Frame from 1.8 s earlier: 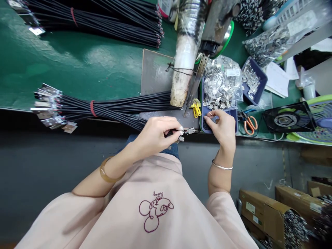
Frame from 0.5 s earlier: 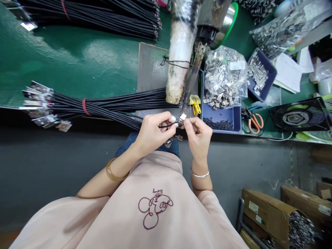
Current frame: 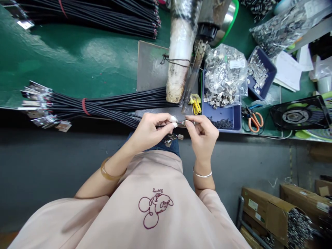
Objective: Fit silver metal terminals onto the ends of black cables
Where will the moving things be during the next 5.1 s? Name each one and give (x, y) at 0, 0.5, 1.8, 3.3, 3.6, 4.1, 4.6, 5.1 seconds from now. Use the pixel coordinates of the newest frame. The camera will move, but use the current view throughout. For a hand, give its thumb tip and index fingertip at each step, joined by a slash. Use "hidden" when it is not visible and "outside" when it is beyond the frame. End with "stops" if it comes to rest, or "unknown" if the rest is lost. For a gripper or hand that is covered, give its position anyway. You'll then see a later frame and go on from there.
bundle of black cables with red band: (96, 107) (96, 107) (96, 107) (97, 120) (78, 95) (104, 88) stops
black cable: (163, 125) (166, 122) (168, 130) hidden hidden hidden hidden hidden
silver metal terminal: (182, 123) (185, 120) (184, 131) hidden hidden hidden hidden hidden
left hand: (176, 125)/(176, 129) (176, 120)/(177, 125) (177, 129)/(178, 134) (154, 110)/(146, 92) (160, 106)/(155, 96) (162, 105)/(160, 104) (167, 119)/(171, 121) (177, 122)/(176, 123)
right hand: (186, 120)/(184, 118) (196, 122)/(196, 122) (215, 125)/(215, 125) (212, 109)/(214, 112) (212, 109)/(214, 113) (213, 109)/(214, 113) (213, 110)/(217, 116) (191, 125)/(189, 125)

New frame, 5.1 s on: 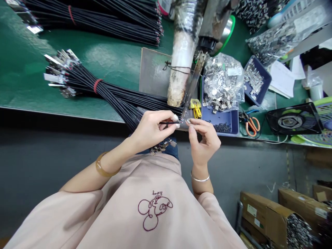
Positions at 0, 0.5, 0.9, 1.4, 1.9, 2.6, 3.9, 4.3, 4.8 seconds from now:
silver metal terminal: (188, 122) (181, 123) (180, 124) (183, 121) (184, 122) (183, 118) stops
right hand: (191, 128)/(188, 128) (183, 126)/(180, 126) (181, 129)/(179, 127) (189, 127)/(187, 125) (187, 132)/(187, 131) (184, 126)/(183, 130) (187, 124)/(185, 124) stops

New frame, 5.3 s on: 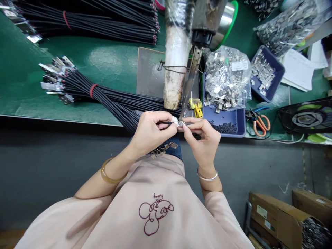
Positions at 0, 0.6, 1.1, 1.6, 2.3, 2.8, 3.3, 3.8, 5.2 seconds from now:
black cable: (165, 122) (165, 123) (168, 127) (159, 135) (164, 135) (162, 129) (164, 131) (163, 130) (164, 126)
silver metal terminal: (182, 124) (182, 123) (185, 128) (180, 130) (183, 137) (181, 125) stops
left hand: (175, 126)/(176, 129) (174, 124)/(178, 127) (176, 128)/(177, 129) (170, 135)/(167, 142) (173, 134)/(171, 142) (175, 130)/(174, 134) (172, 131)/(170, 133) (171, 131)/(169, 134) (175, 124)/(175, 130)
right hand: (184, 128)/(183, 130) (182, 128)/(180, 132) (187, 133)/(187, 135) (191, 148)/(191, 147) (215, 120)/(216, 121) (203, 128)/(204, 127) (183, 125)/(180, 132) (183, 126)/(181, 133) (185, 127)/(185, 131)

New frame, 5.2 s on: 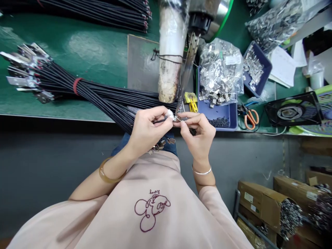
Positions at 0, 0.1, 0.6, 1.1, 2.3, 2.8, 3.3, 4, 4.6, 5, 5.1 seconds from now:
black cable: (159, 121) (159, 121) (160, 121) (156, 134) hidden hidden hidden hidden hidden hidden hidden
silver metal terminal: (178, 119) (178, 118) (178, 120) (171, 142) hidden hidden hidden hidden hidden hidden hidden
silver metal terminal: hidden hidden hidden hidden (187, 119) (178, 123) (177, 123) (175, 119) (176, 122) (177, 116) (178, 115)
left hand: (171, 119)/(171, 124) (171, 118)/(171, 123) (172, 117)/(170, 124) (169, 133)/(170, 137) (173, 127)/(171, 131) (176, 126)/(173, 128) (173, 126)/(171, 126) (171, 124)/(167, 132) (171, 126)/(170, 127) (172, 120)/(173, 123) (172, 120)/(172, 123)
right hand: (181, 122)/(181, 125) (181, 121)/(182, 125) (180, 120)/(182, 124) (223, 131)/(232, 126) (192, 122)/(193, 124) (183, 130)/(185, 130) (181, 128)/(180, 128) (177, 125)/(176, 124) (182, 132)/(181, 130) (182, 125)/(182, 126) (180, 124)/(180, 127)

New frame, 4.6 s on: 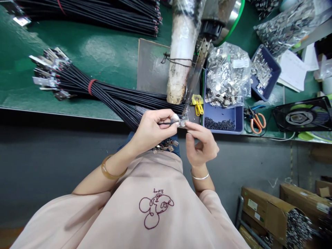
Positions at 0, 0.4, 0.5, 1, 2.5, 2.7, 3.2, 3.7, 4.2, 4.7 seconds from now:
silver metal terminal: (183, 122) (184, 117) (185, 116) (185, 116) (185, 115) (184, 116) (184, 120) stops
left hand: (178, 126)/(177, 127) (179, 121)/(180, 124) (179, 121)/(179, 123) (179, 118)/(179, 124) (179, 119)/(181, 122) stops
right hand: (189, 133)/(188, 130) (188, 126)/(189, 127) (187, 125)/(187, 128) stops

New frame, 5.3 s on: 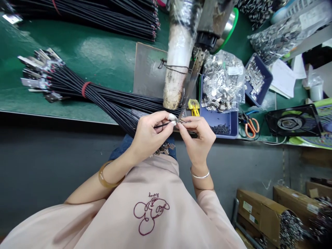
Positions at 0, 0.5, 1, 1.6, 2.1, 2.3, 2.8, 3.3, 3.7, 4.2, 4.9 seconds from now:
black cable: (162, 125) (162, 126) (164, 131) (161, 133) (162, 134) (162, 134) (162, 133) (160, 135) (160, 136) (163, 131) (161, 130)
silver metal terminal: (181, 120) (180, 122) (182, 131) (180, 127) (177, 125) (181, 128) (179, 134) (176, 137) (178, 142) (175, 128) (178, 130)
left hand: (174, 124)/(176, 123) (174, 125)/(175, 125) (171, 130)/(170, 135) (165, 131)/(169, 138) (166, 133)/(168, 138) (167, 134)/(170, 137) (170, 133)/(172, 137) (169, 134)/(170, 138) (171, 136)/(171, 141) (170, 131)/(170, 134) (173, 131)/(170, 135)
right hand: (181, 125)/(181, 127) (181, 128)/(181, 132) (187, 140)/(189, 142) (189, 130)/(188, 134) (177, 131)/(176, 136) (190, 131)/(188, 134) (182, 130)/(177, 130) (178, 139)/(176, 139) (214, 121)/(211, 124) (213, 112)/(214, 115) (182, 129)/(181, 126)

